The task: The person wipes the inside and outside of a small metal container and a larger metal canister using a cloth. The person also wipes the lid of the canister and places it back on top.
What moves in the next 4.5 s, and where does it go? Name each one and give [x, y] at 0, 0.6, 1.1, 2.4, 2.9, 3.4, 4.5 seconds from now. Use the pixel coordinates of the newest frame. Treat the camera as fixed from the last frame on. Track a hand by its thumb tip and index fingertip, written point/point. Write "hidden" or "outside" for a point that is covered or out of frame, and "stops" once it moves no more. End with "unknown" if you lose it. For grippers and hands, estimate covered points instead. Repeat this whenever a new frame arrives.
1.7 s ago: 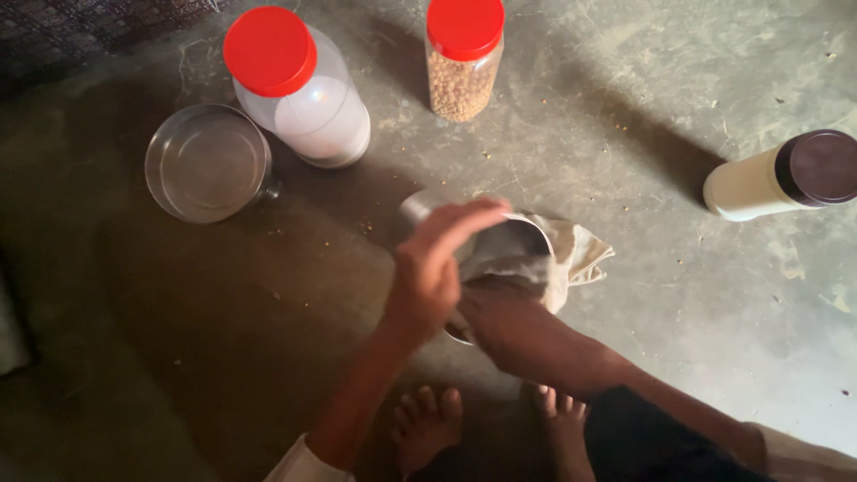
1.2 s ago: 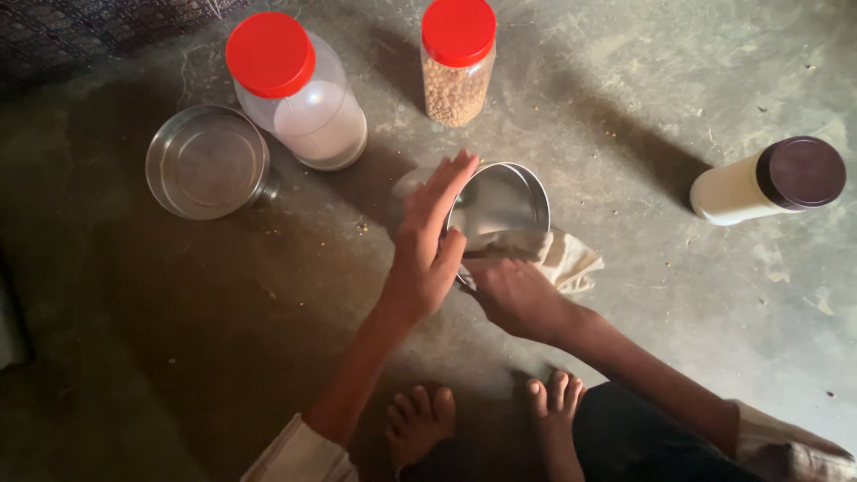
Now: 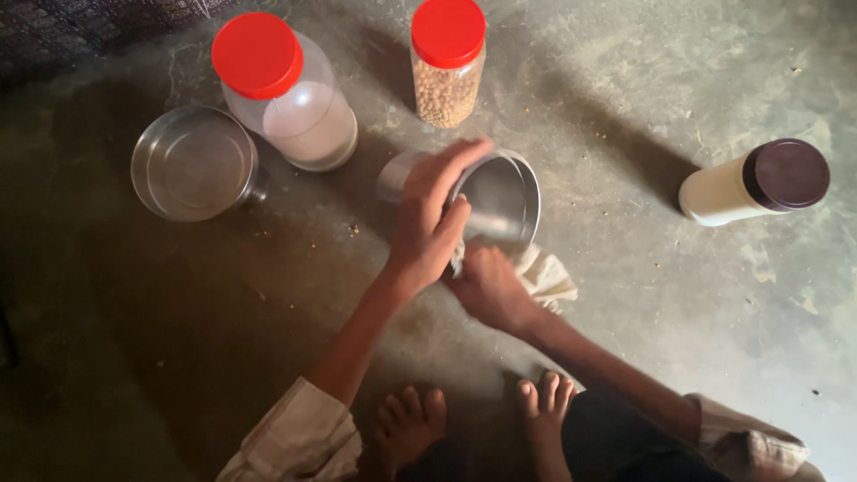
large steel canister: [482, 201] [478, 193] [480, 169] [479, 193] [474, 188] [460, 211] [471, 215]
beige cloth: [536, 273] [544, 245] [528, 241] [497, 245] [499, 268] [504, 222] [537, 251]
left hand: [458, 198]/[483, 139] [465, 169]/[501, 130] [453, 166]/[474, 106] [442, 186]/[482, 126] [454, 178]/[495, 131] [468, 187]/[523, 161] [469, 198]/[519, 168]
right hand: [441, 272]/[449, 262] [503, 258]/[456, 232] [448, 237]/[460, 224] [499, 254]/[475, 237] [445, 261]/[457, 225] [517, 256]/[485, 216] [473, 273]/[451, 240]

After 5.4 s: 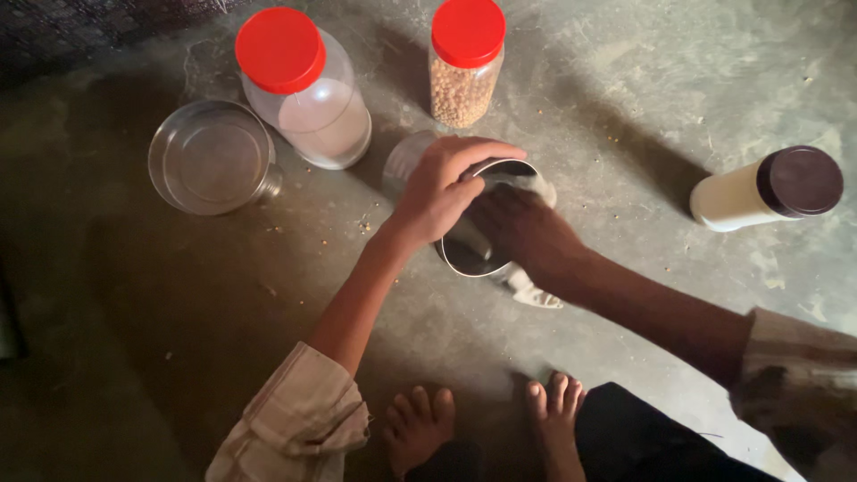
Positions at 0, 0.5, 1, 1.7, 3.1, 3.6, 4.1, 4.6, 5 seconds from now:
large steel canister: [471, 212] [481, 205] [454, 192] [455, 202] [471, 205] [457, 218] [466, 217] [458, 236] [462, 219]
beige cloth: [522, 228] [537, 262] [529, 250] [523, 226] [494, 281] [526, 253] [498, 282] [522, 255] [517, 229]
left hand: [476, 183]/[516, 153] [474, 180]/[516, 160] [422, 167]/[465, 137] [439, 171]/[484, 140] [457, 183]/[498, 146] [480, 190]/[511, 162] [454, 209]/[485, 162] [440, 207]/[463, 137] [437, 203]/[455, 137]
right hand: [490, 245]/[463, 203] [450, 297]/[446, 256] [468, 293]/[442, 238] [531, 237]/[511, 215] [503, 243]/[503, 246] [525, 195]/[541, 182] [506, 237]/[504, 244] [495, 201]/[490, 178] [504, 186]/[522, 176]

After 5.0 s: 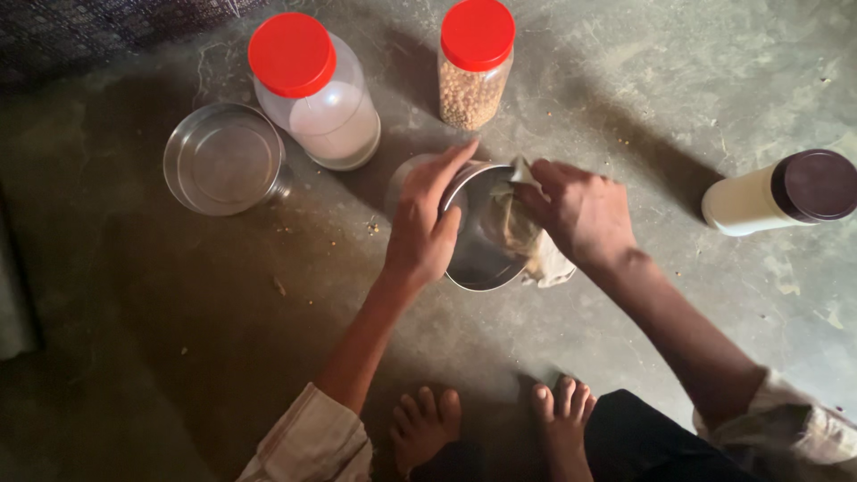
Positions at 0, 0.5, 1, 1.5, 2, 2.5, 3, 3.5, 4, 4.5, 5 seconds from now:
large steel canister: [474, 225] [469, 231] [475, 235] [485, 229] [472, 237] [484, 233] [484, 232] [484, 232] [470, 226] [457, 238] [491, 251]
beige cloth: [529, 234] [512, 280] [536, 248] [506, 296] [519, 275] [515, 314] [522, 305] [525, 295] [515, 282] [506, 284] [518, 317]
left hand: [449, 208]/[468, 143] [442, 221]/[442, 166] [458, 196]/[492, 154] [455, 212]/[480, 166] [452, 208]/[478, 165] [488, 231]/[514, 189] [484, 223]/[511, 186] [458, 211]/[488, 173] [440, 208]/[474, 170] [416, 210]/[449, 176] [464, 225]/[499, 195]
right hand: [517, 192]/[535, 182] [520, 231]/[524, 221] [517, 200]/[522, 176] [514, 269]/[533, 278] [537, 247]/[514, 219] [513, 344]/[490, 320] [448, 287]/[441, 273] [475, 286]/[462, 268] [486, 293]/[461, 252] [493, 304]/[471, 279] [454, 344]/[440, 301]

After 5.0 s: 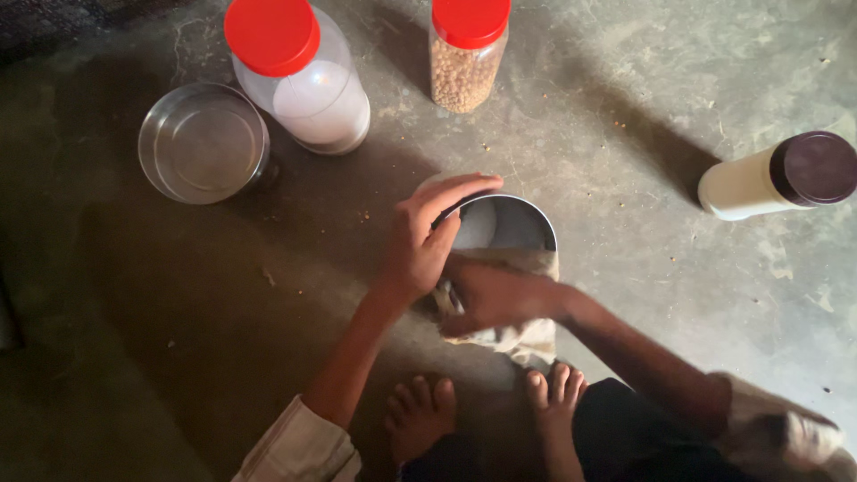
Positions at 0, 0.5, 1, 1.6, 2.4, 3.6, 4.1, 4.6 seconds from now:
large steel canister: [482, 238] [471, 231] [454, 214] [461, 216] [461, 216] [461, 159] [467, 176] [465, 188]
beige cloth: [509, 305] [455, 308] [463, 297] [547, 260] [479, 278] [421, 223] [424, 163] [407, 151]
left hand: [453, 212]/[489, 180] [433, 197]/[463, 171] [410, 188]/[434, 158] [357, 219]/[369, 220] [417, 258]/[441, 248] [434, 201]/[394, 177] [425, 141]/[444, 108] [413, 168]/[420, 126]
right hand: [444, 334]/[430, 290] [416, 306]/[412, 263] [479, 270]/[451, 257] [579, 224]/[592, 182] [462, 307]/[447, 256] [514, 172]/[498, 112] [499, 163]/[493, 118] [513, 173]/[532, 113]

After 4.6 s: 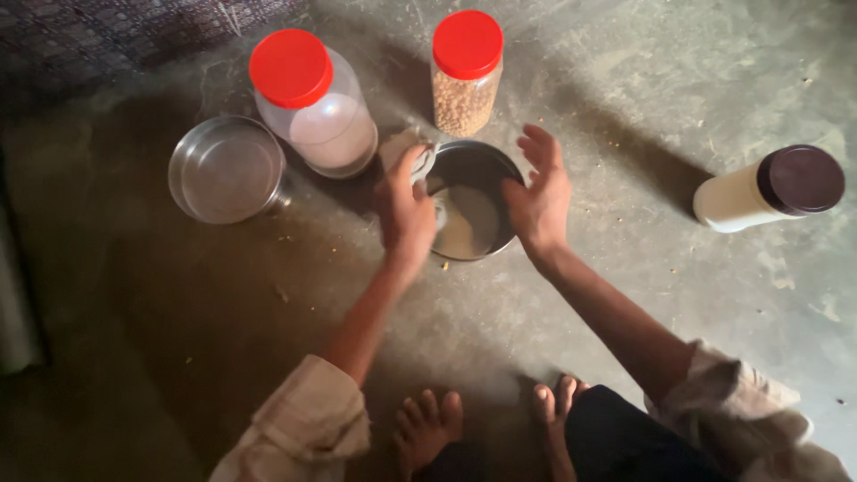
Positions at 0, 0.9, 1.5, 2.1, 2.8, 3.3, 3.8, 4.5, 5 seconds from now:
beige cloth: [412, 167] [435, 168] [401, 186] [430, 177] [412, 213] [431, 187] [407, 201] [433, 191] [410, 215]
left hand: [419, 183]/[424, 143] [438, 160]/[465, 131] [422, 203]/[412, 153] [427, 171]/[457, 132] [433, 219]/[408, 176] [422, 184]/[451, 140] [422, 220]/[412, 170] [425, 185]/[467, 149] [425, 238]/[406, 187]
right hand: [514, 185]/[529, 129] [504, 174]/[485, 138] [519, 185]/[512, 147] [516, 185]/[489, 141] [527, 182]/[505, 139] [520, 186]/[490, 142] [502, 190]/[509, 146] [520, 206]/[496, 158] [511, 196]/[488, 155]

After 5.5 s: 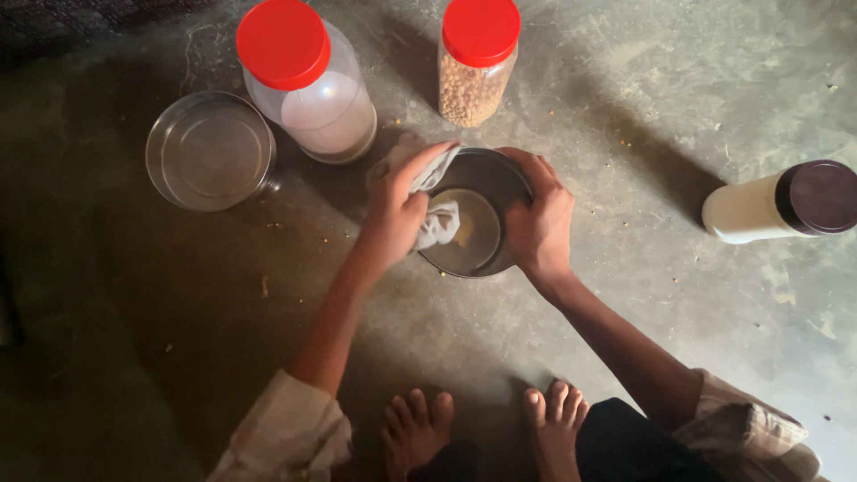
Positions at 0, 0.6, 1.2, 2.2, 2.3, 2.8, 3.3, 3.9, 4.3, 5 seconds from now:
beige cloth: [428, 198] [403, 236] [437, 183] [455, 277] [489, 280] [554, 249] [589, 243] [590, 251] [583, 253] [594, 214]
round steel canister lid: [210, 150] [210, 150] [210, 150] [210, 150] [210, 150] [207, 153] [348, 161] [464, 207] [475, 204] [480, 206]
left hand: [414, 194]/[448, 146] [438, 251]/[411, 201] [437, 182]/[454, 141] [305, 206]/[288, 179] [267, 205]/[234, 164] [246, 193]/[234, 179] [310, 191]/[289, 168] [411, 194]/[406, 189] [428, 201]/[412, 188] [435, 199]/[414, 187]
right hand: [523, 197]/[503, 153] [525, 202]/[502, 154] [530, 195]/[499, 150] [453, 268]/[452, 238] [481, 260]/[487, 237] [557, 231]/[565, 202] [596, 211]/[596, 208] [597, 221]/[597, 211] [591, 224]/[593, 214] [619, 202]/[617, 169]

